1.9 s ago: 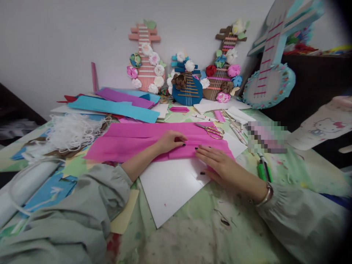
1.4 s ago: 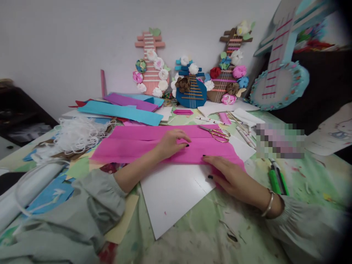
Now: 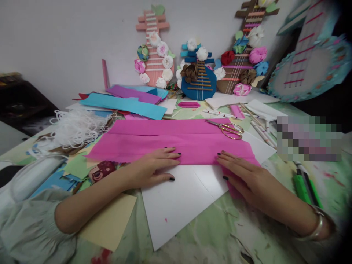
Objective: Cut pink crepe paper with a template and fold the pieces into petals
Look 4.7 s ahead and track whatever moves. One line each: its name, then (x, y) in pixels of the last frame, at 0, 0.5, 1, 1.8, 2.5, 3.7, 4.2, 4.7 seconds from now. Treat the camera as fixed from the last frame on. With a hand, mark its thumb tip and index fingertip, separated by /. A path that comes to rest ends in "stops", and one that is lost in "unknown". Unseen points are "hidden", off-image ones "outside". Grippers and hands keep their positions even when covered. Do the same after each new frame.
green utility knife: (306, 188) (306, 188) (306, 188) (306, 188) (306, 188) (306, 188) (319, 223) outside
left hand: (172, 177)/(182, 163) (178, 182)/(189, 161) (186, 193)/(191, 164) (190, 198)/(193, 165) (172, 172)/(180, 161) (179, 163)/(186, 159) (213, 169)/(223, 164) (198, 152)/(203, 141)
right hand: (230, 175)/(214, 159) (230, 174)/(211, 164) (226, 176)/(213, 164) (205, 209)/(200, 171) (212, 203)/(208, 171) (299, 185)/(269, 162) (317, 198)/(294, 188) (324, 189)/(300, 174)

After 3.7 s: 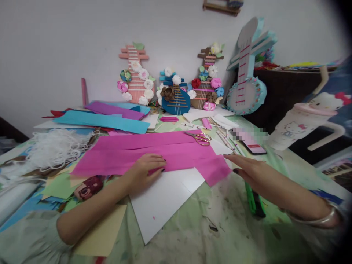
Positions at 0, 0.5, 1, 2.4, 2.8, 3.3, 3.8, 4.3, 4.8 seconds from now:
pink crepe paper sheet: (154, 152) (152, 153) (152, 153) (151, 155) (151, 154) (150, 154) (150, 154) (144, 152) (144, 152)
green utility knife: (254, 199) (255, 194) (269, 190) (249, 187) (258, 192) (260, 189) (226, 178) (189, 167) (200, 175)
left hand: (162, 168)/(168, 165) (189, 170)/(197, 165) (178, 158)/(181, 149) (181, 157)/(184, 157) (189, 175)/(195, 166) (179, 151)/(185, 152) (184, 154)/(186, 154) (189, 149)/(192, 151) (195, 163)/(201, 160)
right hand: (238, 171)/(223, 159) (252, 179)/(242, 175) (254, 172)/(244, 165) (240, 177)/(233, 152) (247, 184)/(242, 171) (254, 184)/(242, 170) (227, 178)/(218, 156) (191, 173)/(188, 146) (196, 156)/(192, 158)

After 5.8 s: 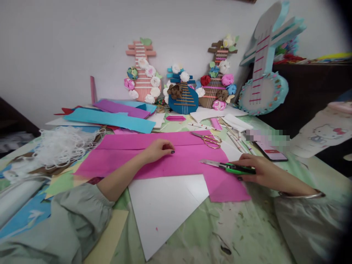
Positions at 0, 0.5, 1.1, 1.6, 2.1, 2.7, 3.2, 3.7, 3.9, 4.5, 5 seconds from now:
green utility knife: (235, 169) (235, 165) (234, 170) (232, 170) (232, 171) (229, 172) (226, 173) (228, 175) (231, 176) (230, 175) (229, 179)
left hand: (174, 151)/(174, 152) (190, 160)/(196, 163) (188, 160)/(198, 163) (187, 161)/(194, 163) (187, 164)/(199, 166) (187, 166)/(200, 164) (187, 166)/(200, 164) (187, 166)/(200, 164) (187, 166)/(200, 164) (190, 171)/(201, 166) (190, 171)/(201, 166)
right hand: (239, 175)/(228, 167) (239, 172)/(236, 165) (238, 176)/(232, 169) (239, 175)/(231, 169) (239, 176)/(229, 170) (233, 177)/(221, 169) (230, 178)/(220, 170) (232, 180)/(224, 175) (236, 181)/(228, 177) (232, 180)/(227, 175) (233, 184)/(230, 179)

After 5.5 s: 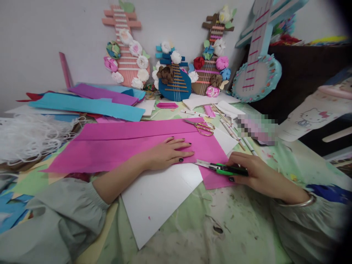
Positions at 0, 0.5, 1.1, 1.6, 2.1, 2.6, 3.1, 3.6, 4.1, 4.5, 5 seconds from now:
pink crepe paper sheet: (150, 143) (149, 146) (146, 146) (142, 146) stops
green utility knife: (227, 169) (228, 160) (218, 162) (212, 165) (214, 166) (218, 171) (214, 168) (216, 167) (213, 167) (212, 164) (215, 168)
left hand: (183, 158)/(194, 153) (185, 158)/(195, 153) (177, 153)/(188, 153) (177, 154)/(190, 154) (176, 154)/(190, 153) (176, 154)/(190, 154) (177, 155)/(189, 154) (181, 168)/(190, 154) unknown
right hand: (231, 175)/(230, 173) (235, 164)/(227, 161) (224, 167)/(216, 160) (217, 169)/(208, 162) (218, 171)/(208, 162) (223, 176)/(214, 167) (218, 173)/(209, 164) (220, 173)/(211, 164) (216, 172)/(208, 164) (215, 170)/(206, 162) (219, 173)/(210, 165)

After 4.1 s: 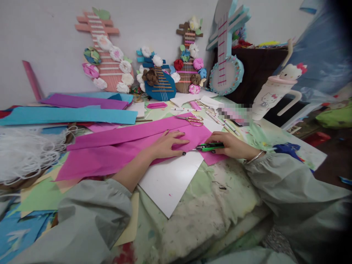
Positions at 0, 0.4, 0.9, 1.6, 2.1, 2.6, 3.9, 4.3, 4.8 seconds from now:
green utility knife: (210, 147) (208, 145) (211, 147) (211, 148) (211, 150) (211, 149) (200, 147) (202, 149) (201, 150)
right hand: (213, 150)/(205, 145) (212, 149)/(204, 144) (215, 150)/(207, 146) (214, 151)/(206, 146) (214, 153)/(207, 148) (214, 153)/(206, 147) (204, 150)/(196, 146) (208, 152)/(200, 149) (205, 152)/(199, 149)

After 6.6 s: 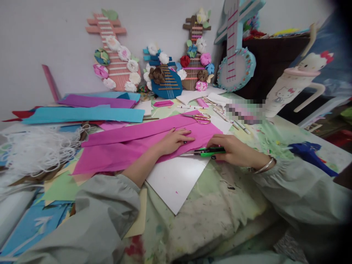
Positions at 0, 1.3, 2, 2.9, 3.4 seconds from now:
pink crepe paper sheet: (155, 139) (154, 139) (157, 140) (168, 136) (172, 137)
green utility knife: (209, 152) (205, 156) (231, 137) (249, 135) (249, 135)
left hand: (183, 141)/(195, 140) (182, 141)/(195, 139) (188, 147)/(190, 128) (179, 121)/(178, 110) (185, 153)/(187, 154)
right hand: (217, 155)/(208, 151) (212, 159)/(204, 155) (238, 141)/(234, 137) (199, 135)/(195, 124) (198, 147)/(194, 141)

